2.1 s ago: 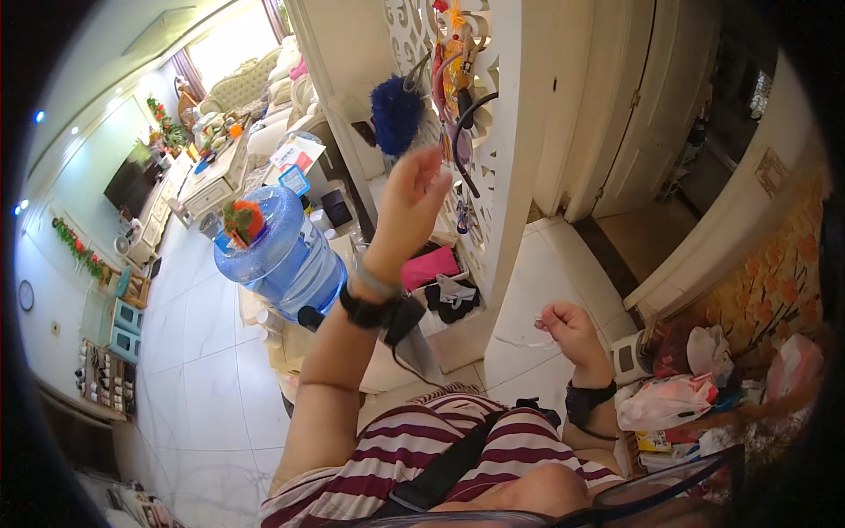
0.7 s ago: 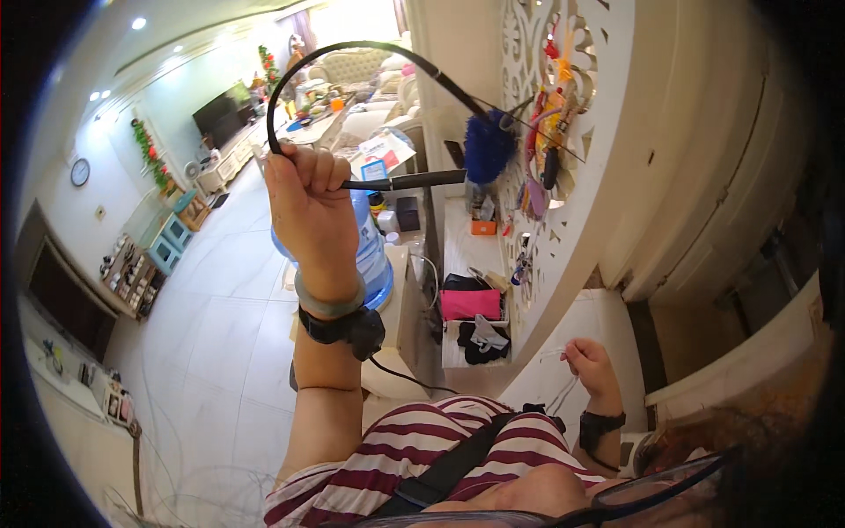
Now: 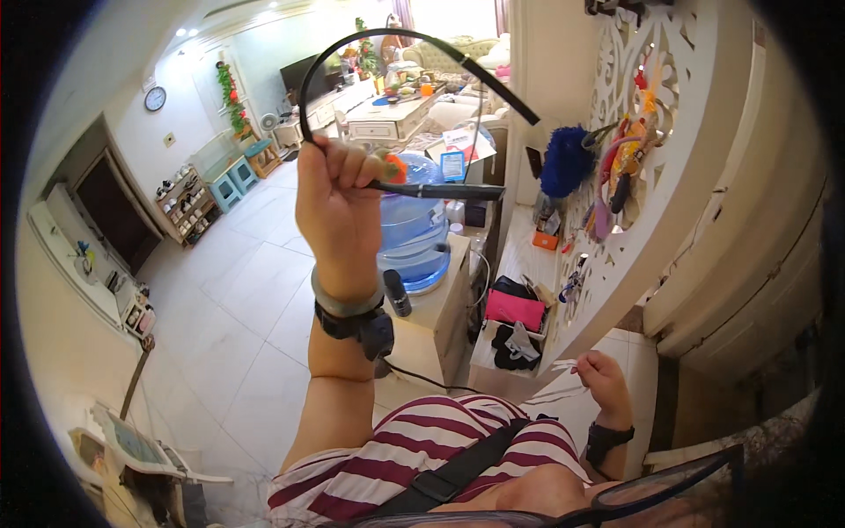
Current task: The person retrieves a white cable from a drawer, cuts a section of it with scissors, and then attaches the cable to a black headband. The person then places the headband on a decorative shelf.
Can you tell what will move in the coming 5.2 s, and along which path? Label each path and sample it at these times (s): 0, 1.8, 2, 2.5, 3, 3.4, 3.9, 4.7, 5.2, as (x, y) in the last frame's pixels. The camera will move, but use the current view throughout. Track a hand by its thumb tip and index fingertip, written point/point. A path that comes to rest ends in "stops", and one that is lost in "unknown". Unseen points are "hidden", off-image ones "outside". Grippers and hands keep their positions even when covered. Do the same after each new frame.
black neckband earphones: (337, 45) (557, 363) (575, 351) (657, 312) (682, 302) (684, 305) (573, 352) (560, 335) (549, 329)
white cable: (561, 383) hidden hidden hidden hidden hidden hidden (551, 404) hidden
pink neckband earphones: (606, 161) (647, 158) (645, 149) (605, 154) stops
left hand: (303, 144)/(320, 144) (539, 210)/(546, 196) (517, 194)/(522, 188) (492, 255)/(497, 245) (465, 286)/(469, 285) (467, 290)/(472, 287) (524, 306)/(536, 293) (525, 318)/(537, 319) (509, 304)/(526, 298)
right hand: (582, 360)/(578, 371) (558, 392)/(564, 399) (574, 393)/(576, 398) (634, 373)/(618, 395) (656, 373)/(636, 395) (652, 376)/(633, 400) (568, 383)/(571, 395) (541, 375)/(540, 371) (548, 356)/(551, 353)

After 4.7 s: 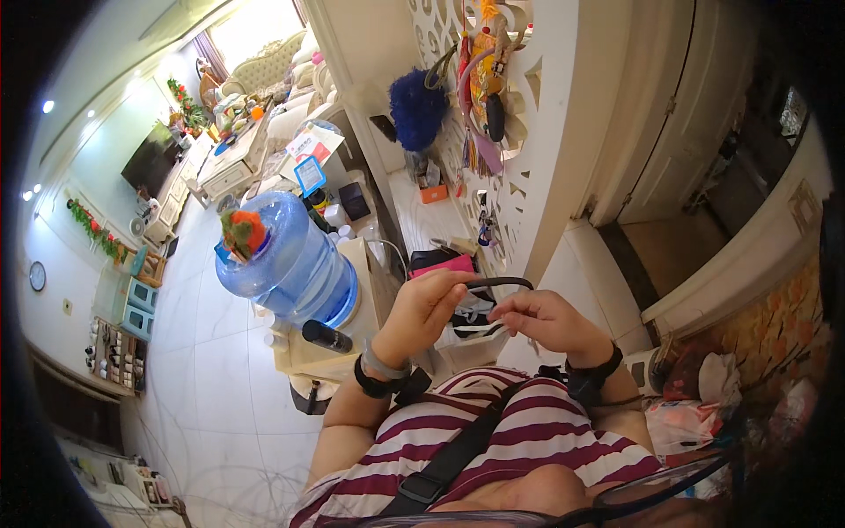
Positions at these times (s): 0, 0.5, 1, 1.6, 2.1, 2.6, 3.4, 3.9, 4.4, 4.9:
black neckband earphones: (502, 281) (488, 285) (475, 264) (476, 268) (493, 249) (503, 216) (518, 283) (568, 305) (592, 295) (584, 292)
white cable: (535, 347) hidden hidden (512, 334) (511, 324) (510, 316) (519, 315) (544, 274) (557, 243) (548, 248)
left hand: (459, 289)/(471, 282) (436, 287)/(449, 273) (458, 279)/(459, 271) (456, 283)/(457, 283) (431, 270)/(433, 263) (408, 292)/(420, 275) (440, 322)/(434, 290) (437, 329)/(418, 298) (431, 332)/(416, 310) (429, 341)/(425, 316)
right hand: (507, 328)/(504, 323) (503, 309)/(504, 304) (495, 300)/(495, 304) (503, 300)/(496, 307) (515, 276)/(509, 293) (558, 260)/(544, 272) (555, 269)/(552, 273) (573, 262)/(569, 259) (580, 239)/(574, 234) (565, 234)/(562, 234)

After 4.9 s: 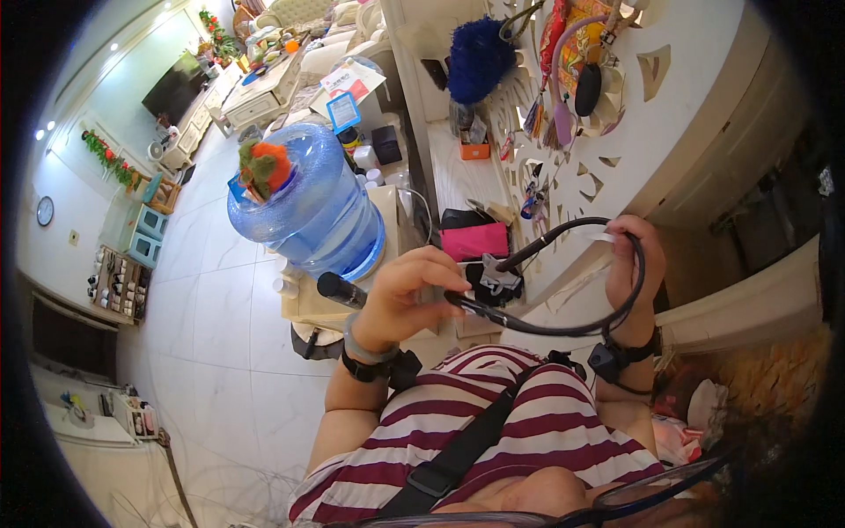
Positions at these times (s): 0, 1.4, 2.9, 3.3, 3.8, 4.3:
black neckband earphones: (631, 297) (611, 191) (580, 230) (574, 264) (580, 256) (587, 253)
white cable: (601, 239) (585, 279) (586, 262) (577, 292) (580, 290) (589, 285)
left hand: (459, 313)/(463, 287) (471, 278)/(455, 260) (499, 185)/(502, 161) (546, 101)/(544, 81) (523, 117)/(535, 116) (514, 157)/(530, 159)
right hand: (622, 230)/(617, 228) (630, 229)/(623, 232) (598, 247)/(600, 243) (589, 272)/(592, 266) (596, 268)/(595, 262) (617, 263)/(610, 264)

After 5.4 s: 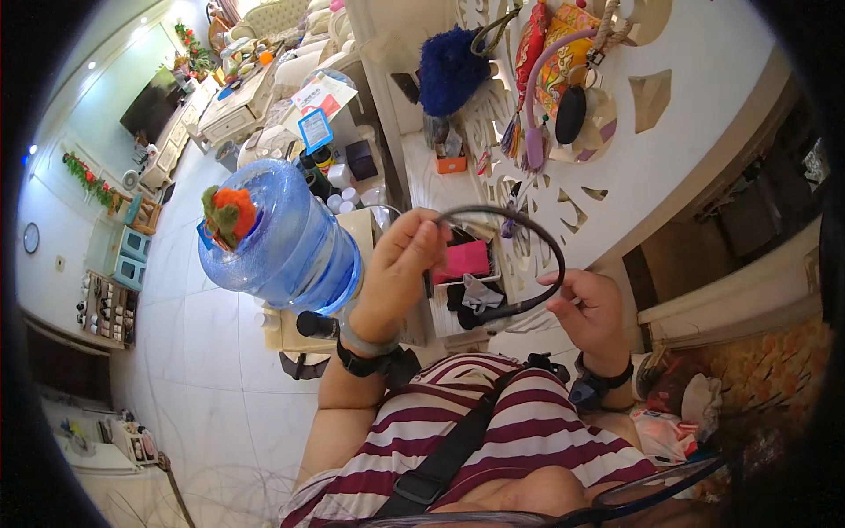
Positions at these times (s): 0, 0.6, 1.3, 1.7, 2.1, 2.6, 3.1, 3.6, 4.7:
black neckband earphones: (522, 219) (523, 182) (519, 208) (527, 200) (522, 197) (519, 199) (524, 203) (515, 218) (420, 210)
left hand: (435, 228)/(450, 234) (435, 205)/(445, 224) (446, 215)/(463, 217) (452, 220)/(472, 197) (446, 233)/(466, 206) (443, 238)/(459, 207) (436, 219)/(458, 207) (458, 227)/(479, 231) (413, 237)/(420, 243)
right hand: (550, 299)/(552, 284) (535, 302)/(535, 289) (550, 304)/(551, 295) (553, 302)/(554, 293) (558, 301)/(560, 295) (565, 301)/(563, 298) (559, 302)/(559, 298) (560, 308)/(563, 301) (546, 344)/(541, 334)

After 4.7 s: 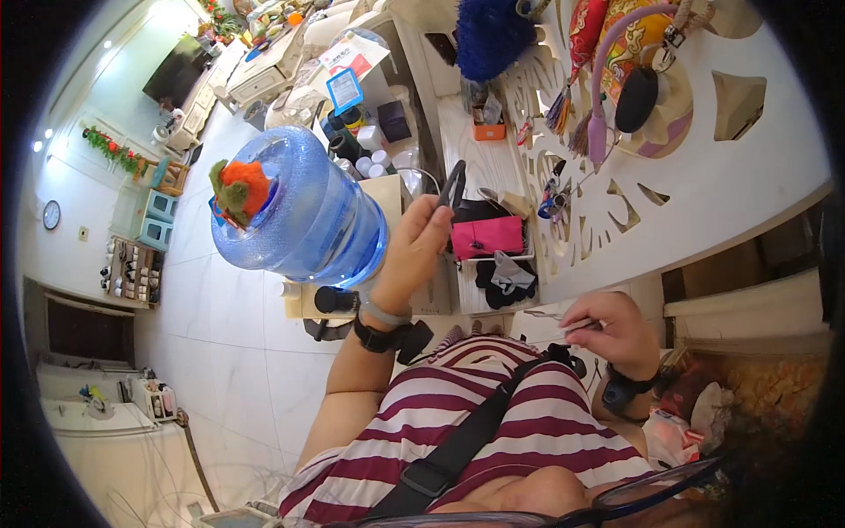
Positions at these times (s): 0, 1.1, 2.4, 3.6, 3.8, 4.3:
black neckband earphones: (453, 182) (476, 149) (483, 194) stops
white cable: (568, 325) (614, 383) (592, 342) (551, 276) (545, 257) (583, 252)
left hand: (445, 210)/(451, 216) (469, 163)/(463, 159) (533, 263)/(559, 237) (528, 268)/(529, 276) (510, 226)/(505, 252) (559, 247)/(579, 245)
right hand: (573, 338)/(570, 327) (638, 494)/(630, 462) (556, 366)/(577, 349) (587, 301)/(576, 284) (583, 302)/(575, 287) (588, 304)/(590, 268)

